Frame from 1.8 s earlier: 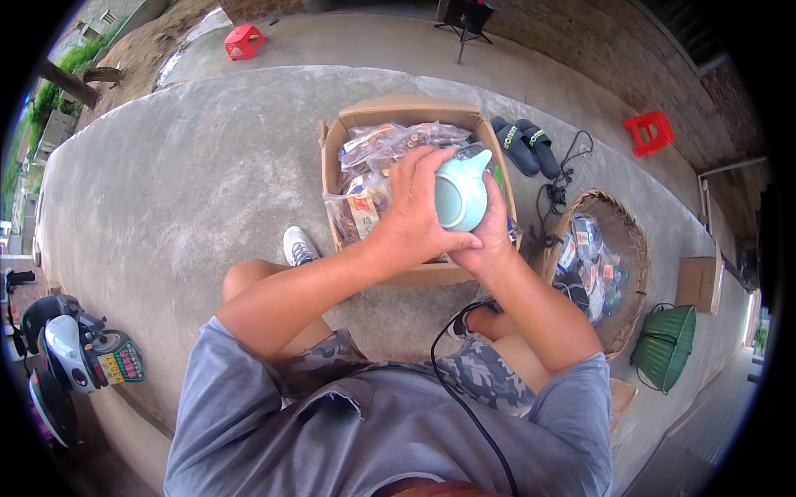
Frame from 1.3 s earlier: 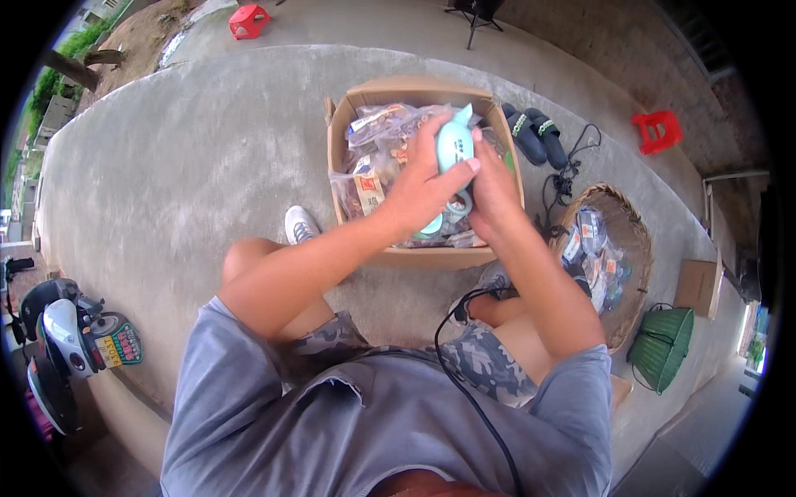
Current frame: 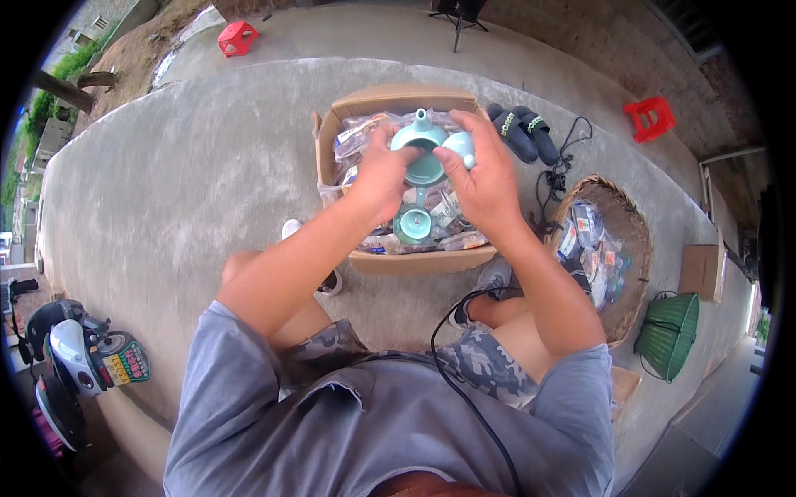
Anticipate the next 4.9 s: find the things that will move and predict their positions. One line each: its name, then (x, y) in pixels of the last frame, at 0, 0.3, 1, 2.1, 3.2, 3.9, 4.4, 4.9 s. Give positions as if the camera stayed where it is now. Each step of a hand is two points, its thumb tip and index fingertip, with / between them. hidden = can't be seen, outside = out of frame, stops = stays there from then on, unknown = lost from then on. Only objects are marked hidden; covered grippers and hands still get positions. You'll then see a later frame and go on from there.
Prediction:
pale turquoise teapot: (422, 152) (435, 157) (437, 161) (441, 154) (426, 149) (432, 159) (426, 148) (428, 154)
turquoise teapot lid: (458, 149) (453, 152) (439, 150) (437, 154) (421, 141) (427, 156) (421, 147) (421, 154)
left hand: (421, 148)/(409, 129) (428, 142)/(435, 133) (424, 128)/(430, 128) (435, 131)/(437, 128) (436, 160)/(426, 123) (444, 181)/(425, 138) (448, 172)/(426, 124) (445, 180)/(424, 133)
right hand: (437, 149)/(456, 115) (430, 160)/(448, 121) (425, 169)/(433, 130) (416, 170)/(453, 120) (412, 186)/(419, 125) (456, 200)/(443, 141) (618, 322)/(620, 323) (570, 320)/(569, 323)

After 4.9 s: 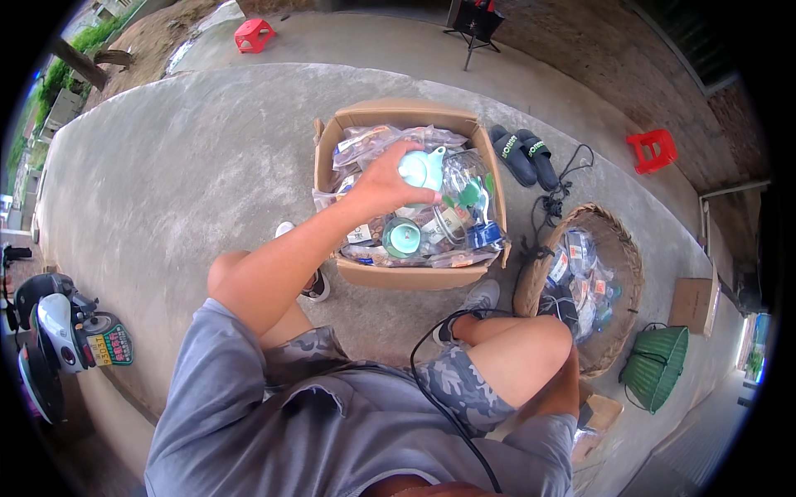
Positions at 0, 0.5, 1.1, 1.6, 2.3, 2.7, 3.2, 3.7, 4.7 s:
pale turquoise teapot: (422, 171) (419, 177) (417, 171) (424, 171) (421, 172) (420, 170) (421, 168) (417, 151) (403, 134)
turquoise teapot lid: (415, 170) (413, 175) (411, 170) (418, 170) (415, 170) (414, 168) (415, 167) (409, 150) (395, 132)
small turquoise teacup: hidden hidden hidden hidden hidden hidden hidden (577, 257) (389, 238)
left hand: (437, 199)/(421, 150) (433, 203)/(420, 153) (432, 198)/(420, 151) (437, 200)/(424, 150) (434, 199)/(419, 148) (435, 198)/(419, 147) (437, 196)/(418, 147) (435, 179)/(417, 133) (424, 159)/(403, 111)
right hand: (555, 346)/(554, 349) (553, 342)/(552, 345) (574, 343)/(576, 344) (547, 294)/(550, 290) (538, 298)/(539, 293) (532, 293)/(534, 288) (539, 300)/(543, 284) (575, 268)/(582, 244) (407, 259)/(389, 231)

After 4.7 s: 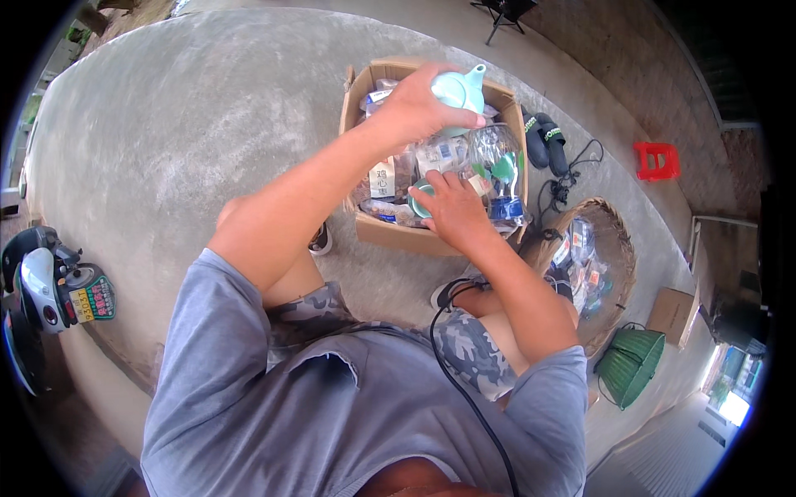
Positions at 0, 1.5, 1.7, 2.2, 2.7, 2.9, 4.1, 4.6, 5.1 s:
pale turquoise teapot: (458, 96) (484, 125) (488, 122) (490, 128) (477, 125) (476, 134) (463, 132) (475, 129) (487, 130)
turquoise teapot lid: (450, 92) (475, 119) (469, 125) (484, 128) (476, 126) (482, 135) (480, 122) (492, 137) hidden
left hand: (478, 125)/(458, 73) (482, 117)/(476, 100) (470, 111)/(472, 100) (483, 114)/(473, 106) (493, 118)/(473, 108) (483, 112)/(474, 112) (457, 79)/(469, 96) (474, 98)/(476, 91) (492, 141)/(484, 90)
right hand: (430, 222)/(416, 191) (488, 121)/(496, 103) (484, 123)/(496, 106) (468, 138)/(495, 108) (461, 145)/(491, 99) (465, 138)/(482, 106) (475, 109)/(464, 99) (503, 122)/(480, 114) (511, 112)/(486, 108)

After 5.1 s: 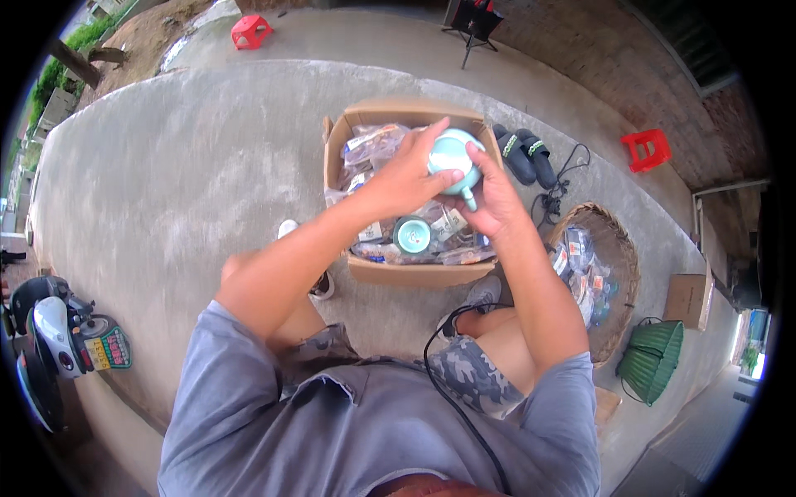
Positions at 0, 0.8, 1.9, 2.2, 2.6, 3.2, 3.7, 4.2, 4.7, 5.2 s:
pale turquoise teapot: (454, 162) (420, 149) (469, 159) (454, 158) (417, 158) (445, 158) (426, 159) (425, 161) (418, 159) (424, 155)
turquoise teapot lid: hidden hidden (479, 159) (467, 159) (428, 162) (433, 160) (437, 159) (430, 158) stops
left hand: (458, 172)/(445, 123) (434, 120)/(435, 123) (398, 160)/(389, 138) (420, 149)/(401, 123) (396, 124)/(430, 137) (431, 132)/(438, 137) (430, 130)/(435, 124) (436, 141)/(434, 134) (435, 148)/(431, 139) (442, 149)/(427, 132)
right hand: (473, 139)/(452, 140) (405, 175)/(433, 120) (454, 176)/(469, 139) (441, 180)/(455, 138) (406, 190)/(425, 129) (459, 158)/(440, 139) (418, 178)/(437, 130) (422, 179)/(429, 132) (413, 194)/(436, 123) (415, 188)/(427, 132)

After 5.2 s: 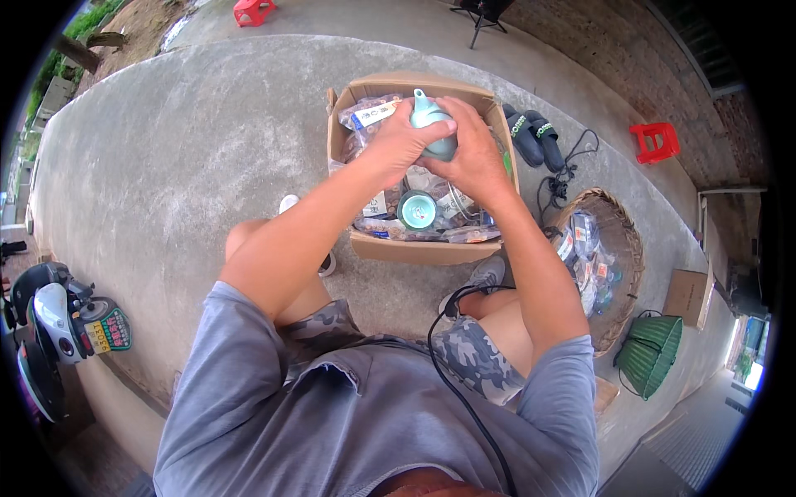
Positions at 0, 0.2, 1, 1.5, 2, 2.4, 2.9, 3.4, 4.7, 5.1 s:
pale turquoise teapot: (433, 128) (432, 134) (423, 167) (429, 172) stops
turquoise teapot lid: (437, 128) (436, 132) (430, 158) (426, 172) stops
glass pitcher with green pattern: (485, 161) (485, 161) (485, 161) (485, 161) (491, 162) (505, 150) (491, 131) (493, 134) (457, 149) (474, 156)
blue plastic pitcher lid: (496, 212) (496, 212) (496, 212) (496, 212) (509, 203) (520, 194) (507, 149) (450, 61) (425, 83) (420, 79)
left hand: (451, 123)/(435, 106) (449, 128)/(432, 112) (432, 128)/(421, 112) (440, 150)/(432, 126) (443, 166)/(449, 141) (470, 203)/(484, 178) (471, 150)/(451, 123) (398, 63)/(432, 85) (435, 86)/(410, 68) (393, 63)/(435, 85)
right hand: (422, 162)/(436, 104) (422, 165)/(434, 110) (436, 185)/(416, 150) (487, 171)/(508, 152) (484, 206)/(519, 156) (506, 180)/(520, 143) (530, 116)/(495, 117) (493, 146)/(492, 98) (426, 199)/(487, 134) (484, 143)/(492, 129)

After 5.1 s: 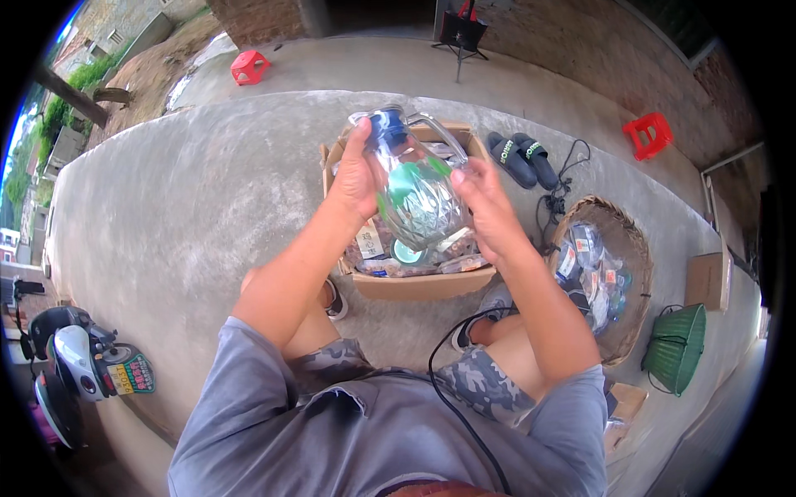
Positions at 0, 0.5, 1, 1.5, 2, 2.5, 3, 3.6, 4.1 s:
glass pitcher with green pattern: (415, 190) (413, 187) (413, 180) (428, 188) (397, 173) (398, 178) (393, 188) (416, 174) (423, 177)
blue plastic pitcher lid: (384, 128) (382, 120) (412, 176) (432, 191) (554, 140) (532, 152) (535, 173) (516, 163) (515, 162)
left hand: (361, 117)/(405, 130) (354, 119)/(404, 125) (427, 217)/(406, 130) (430, 210)/(431, 150) (409, 189)/(380, 130) (419, 196)/(390, 141) (421, 205)/(373, 147) (428, 199)/(403, 132) (430, 203)/(414, 135)
right hand: (452, 175)/(466, 160) (436, 217)/(433, 171) (492, 162)/(496, 141) (444, 210)/(449, 188) (542, 161)/(544, 139) (524, 173)/(518, 145) (523, 182)/(520, 138) (509, 179)/(516, 147) (506, 174)/(519, 149)

